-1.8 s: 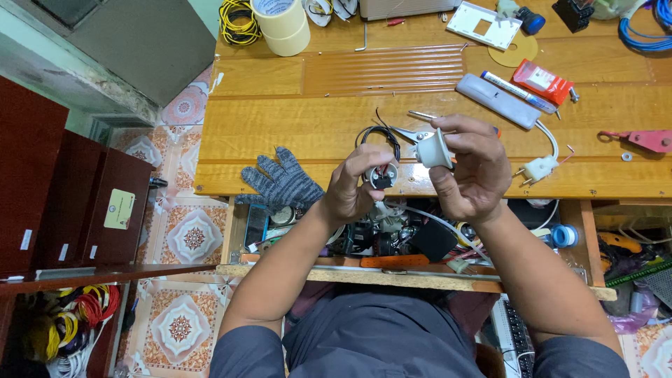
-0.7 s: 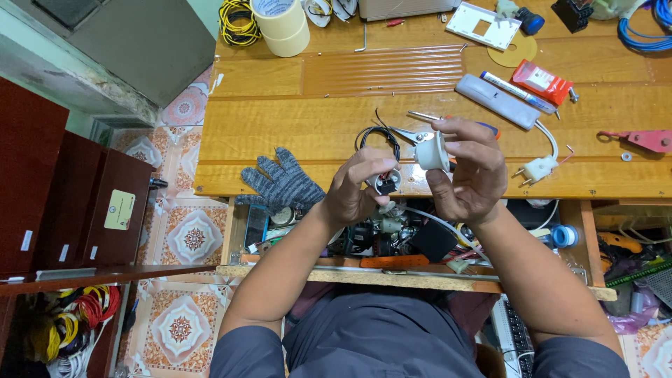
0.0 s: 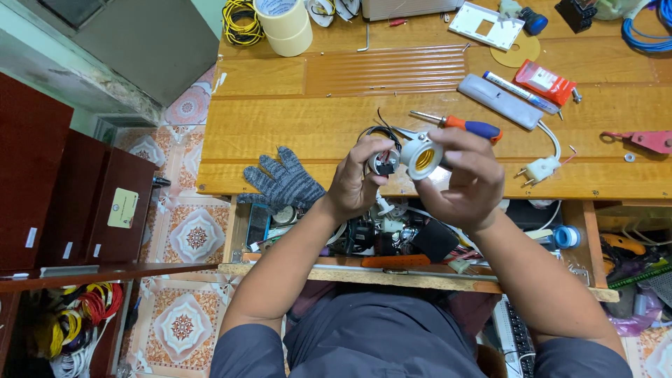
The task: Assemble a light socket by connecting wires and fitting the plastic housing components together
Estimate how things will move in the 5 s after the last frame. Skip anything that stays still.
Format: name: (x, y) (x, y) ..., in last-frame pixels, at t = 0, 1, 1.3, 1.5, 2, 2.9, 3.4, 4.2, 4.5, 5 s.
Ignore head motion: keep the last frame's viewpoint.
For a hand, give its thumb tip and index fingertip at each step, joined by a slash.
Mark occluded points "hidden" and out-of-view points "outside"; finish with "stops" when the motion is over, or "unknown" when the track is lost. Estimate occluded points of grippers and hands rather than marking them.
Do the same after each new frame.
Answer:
white lamp socket shell with brass thread: (422, 158) (430, 160) (436, 156) (436, 155) (430, 114) (417, 120) stops
white socket base with switch, cord and plug: (383, 162) (386, 166) (386, 168) (385, 170) (382, 157) (386, 154) (385, 152) (393, 151) (385, 155) (383, 159)
left hand: (384, 184)/(392, 142) (385, 185)/(396, 148) (387, 187)/(397, 148) (384, 188)/(396, 150) (374, 175)/(385, 135) (395, 170)/(397, 137) (394, 167)/(400, 132) (394, 158)/(400, 121) (403, 160)/(405, 132) (404, 161)/(409, 141)
right hand: (411, 173)/(451, 158) (410, 172)/(453, 159) (422, 174)/(455, 156) (425, 173)/(459, 156) (427, 126)/(437, 103) (395, 164)/(395, 152) (397, 162)/(399, 151) (418, 134)/(415, 146) (413, 144)/(414, 160) (411, 152)/(414, 164)

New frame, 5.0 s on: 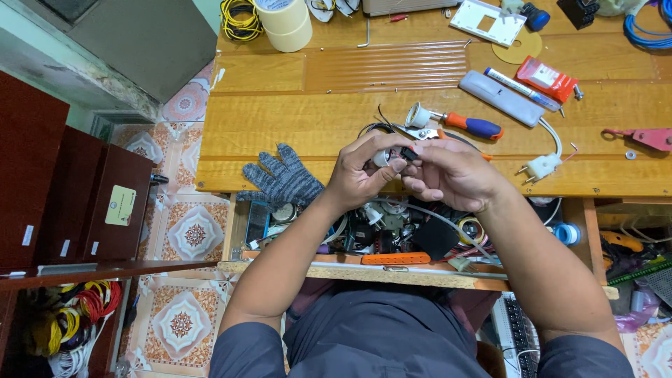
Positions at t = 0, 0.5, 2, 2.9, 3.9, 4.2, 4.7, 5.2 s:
white socket base with switch, cord and plug: (384, 156) (384, 157) (384, 154) (390, 157) (392, 150) (389, 148) (390, 145) (390, 142)
left hand: (406, 158)/(411, 138) (405, 158)/(410, 137) (400, 175)/(396, 137) (399, 173)/(403, 135) (391, 158)/(408, 129) (389, 156)/(403, 129) (388, 150)/(403, 125) (386, 146)/(405, 120)
right hand: (413, 149)/(415, 161) (414, 147)/(412, 159) (405, 161)/(411, 150) (398, 165)/(404, 160) (396, 160)/(396, 156) (395, 157)/(391, 157) (396, 151)/(392, 153) (395, 154)/(394, 145)

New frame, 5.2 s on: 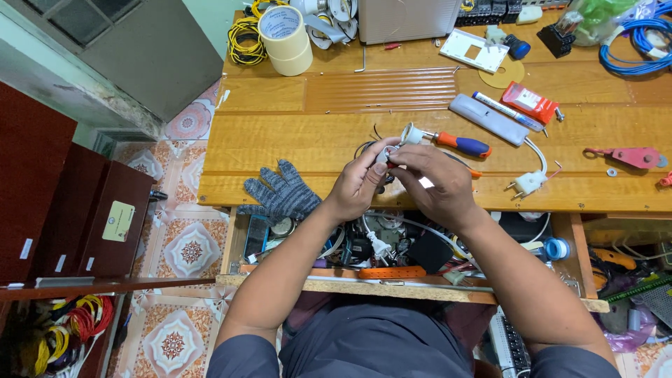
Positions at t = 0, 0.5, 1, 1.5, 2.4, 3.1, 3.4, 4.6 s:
white lamp socket shell with brass thread: (412, 134) (412, 134) (412, 134) (412, 134) (412, 136) (428, 125) (437, 136) (423, 155)
white socket base with switch, cord and plug: (385, 156) (387, 158) (386, 159) (381, 163) (364, 158) (371, 165) (374, 171) (376, 173)
left hand: (382, 160)/(399, 136) (380, 162)/(400, 147) (378, 160)/(398, 146) (379, 160)/(399, 151) (366, 163)/(380, 149) (375, 172)/(388, 153) (379, 178)/(390, 156) (382, 179)/(395, 151)
right hand: (390, 167)/(389, 159) (389, 166)/(387, 160) (387, 172)/(387, 162) (391, 171)/(396, 154) (415, 153)/(414, 118) (418, 139)/(432, 133) (423, 154)/(454, 123) (407, 166)/(433, 134)

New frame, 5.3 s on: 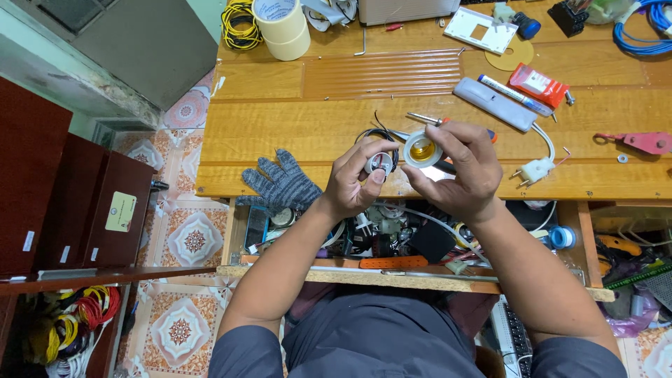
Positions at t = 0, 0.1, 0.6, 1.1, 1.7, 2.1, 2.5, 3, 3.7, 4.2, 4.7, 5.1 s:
white lamp socket shell with brass thread: (422, 149) (421, 150) (418, 154) (417, 154) (416, 156) (434, 143) (467, 96) (465, 94) (446, 102) (457, 103) (452, 106) (456, 102)
white socket base with switch, cord and plug: (379, 164) (379, 164) (380, 164) (380, 164) (379, 165) (354, 146) (293, 117) (301, 120) (298, 121) (299, 118) (257, 105) (260, 101)
left hand: (385, 168)/(401, 138) (385, 169)/(401, 139) (386, 169)/(400, 139) (386, 169)/(400, 139) (385, 169)/(401, 140) (350, 153)/(368, 130) (280, 115)/(287, 108) (288, 119)/(294, 115) (282, 119)/(297, 109) (291, 119)/(303, 115) (247, 106)/(252, 96) (249, 102)/(255, 92)
right hand: (403, 162)/(431, 124) (403, 162)/(429, 126) (398, 166)/(424, 130) (398, 164)/(424, 130) (396, 167)/(422, 132) (417, 159)/(445, 122) (477, 111)/(481, 86) (479, 105)/(474, 95) (456, 101)/(453, 101) (468, 99)/(466, 107) (459, 100)/(456, 97) (365, 90)/(360, 69)

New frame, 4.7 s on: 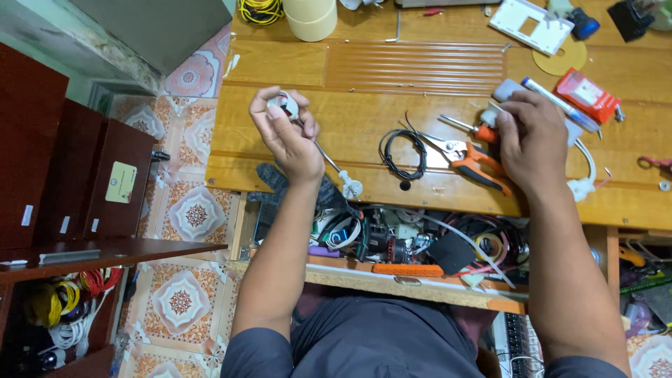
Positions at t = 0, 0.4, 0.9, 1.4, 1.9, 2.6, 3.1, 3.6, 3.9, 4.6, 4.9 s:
white socket base with switch, cord and plug: (285, 106) (286, 97) (289, 94) (305, 98) (354, 114) (372, 123) (372, 123) (377, 124) (385, 137) (392, 154) (389, 150)
tiny metal screw: hidden hidden hidden hidden hidden (489, 184) (486, 185) (476, 176) (474, 172) (469, 174) (469, 173)
left hand: (274, 107)/(279, 95) (274, 98)/(280, 86) (281, 94)/(288, 85) (294, 98)/(299, 83) (349, 117)/(351, 94) (368, 126)/(372, 104) (366, 125)/(372, 105) (368, 133)/(370, 105) (381, 160)/(385, 115) (380, 171)/(404, 138) (381, 171)/(395, 131)
right hand: (503, 113)/(500, 108) (400, 91)/(398, 68) (360, 45)/(358, 49) (376, 43)/(378, 41) (410, 103)/(416, 85) (491, 182)/(494, 169) (491, 180)/(489, 174) (480, 171)/(481, 165) (476, 168)/(479, 162) (472, 171)/(475, 164) (472, 171)/(473, 165)

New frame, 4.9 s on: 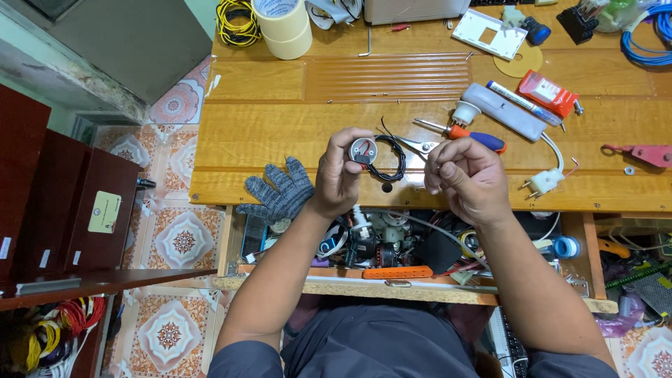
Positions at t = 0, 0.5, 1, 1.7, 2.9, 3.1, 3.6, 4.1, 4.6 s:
white socket base with switch, cord and plug: (362, 151) (358, 148) (361, 151) (359, 152) (337, 115) (338, 114) (321, 115) (316, 118) (316, 118)
left hand: (355, 172)/(366, 134) (372, 168)/(369, 134) (378, 167)/(371, 139) (375, 169)/(371, 138) (349, 131)/(352, 98) (348, 129)/(352, 97) (323, 125)/(332, 109) (324, 100)/(321, 106) (313, 69)/(319, 69)
right hand: (441, 166)/(442, 160) (440, 166)/(440, 161) (436, 165)/(438, 161) (432, 169)/(433, 163) (433, 156)/(434, 146) (431, 155)/(433, 146) (432, 157)/(435, 143) (431, 156)/(435, 145) (460, 128)/(467, 122)

